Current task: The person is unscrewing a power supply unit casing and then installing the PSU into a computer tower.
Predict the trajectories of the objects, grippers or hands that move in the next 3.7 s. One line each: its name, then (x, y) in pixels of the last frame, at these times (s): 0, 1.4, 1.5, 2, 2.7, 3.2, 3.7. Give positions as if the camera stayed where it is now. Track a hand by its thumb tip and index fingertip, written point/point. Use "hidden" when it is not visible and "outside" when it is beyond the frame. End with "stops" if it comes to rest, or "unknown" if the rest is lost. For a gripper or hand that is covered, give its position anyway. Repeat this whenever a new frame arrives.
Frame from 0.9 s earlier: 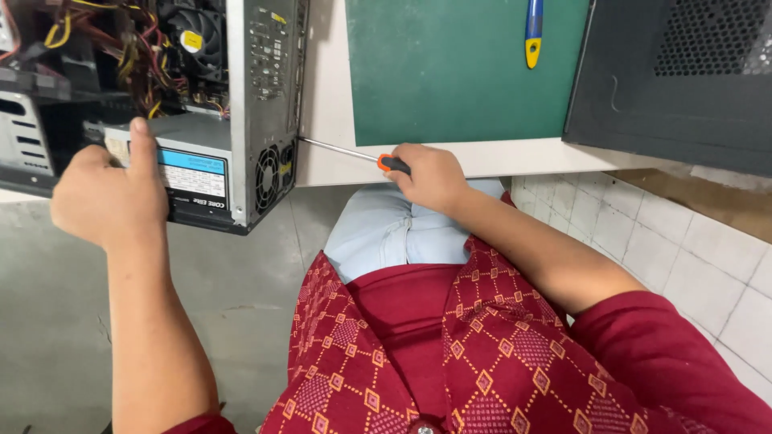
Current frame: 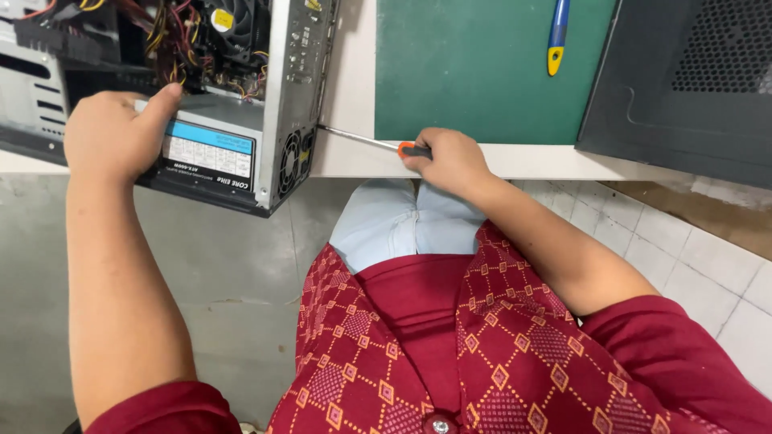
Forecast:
orange and black screwdriver: (396, 147) (397, 164) (393, 167) (398, 158) stops
left hand: (175, 89)/(132, 140) (189, 95)/(188, 124) (189, 92)/(188, 122) (186, 72)/(160, 117) (174, 85)/(144, 117) (176, 86)/(148, 118) (180, 87)/(152, 114)
right hand: (409, 159)/(421, 158) (401, 162)/(402, 176) (393, 159)/(397, 183) (401, 152)/(403, 174) (397, 162)/(404, 172) (400, 156)/(395, 181) (404, 163)/(402, 176)

